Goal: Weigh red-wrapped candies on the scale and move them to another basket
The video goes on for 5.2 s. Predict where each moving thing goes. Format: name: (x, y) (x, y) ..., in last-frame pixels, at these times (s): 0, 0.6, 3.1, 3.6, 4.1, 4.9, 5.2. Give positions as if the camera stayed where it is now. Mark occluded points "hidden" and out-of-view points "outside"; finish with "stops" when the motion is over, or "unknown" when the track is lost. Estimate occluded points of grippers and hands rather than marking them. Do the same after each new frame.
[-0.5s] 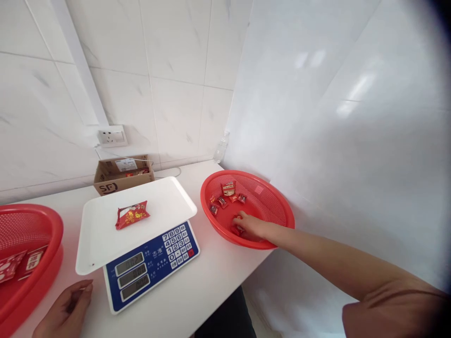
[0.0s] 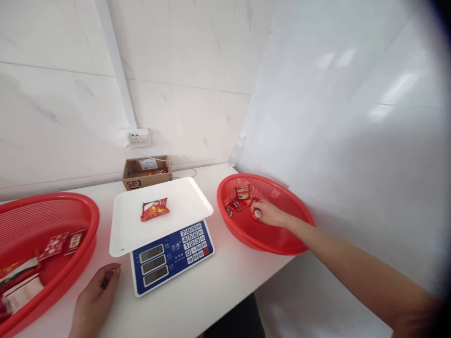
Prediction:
small red candy with yellow print: hidden hidden hidden hidden (236, 212) (156, 228) (156, 228)

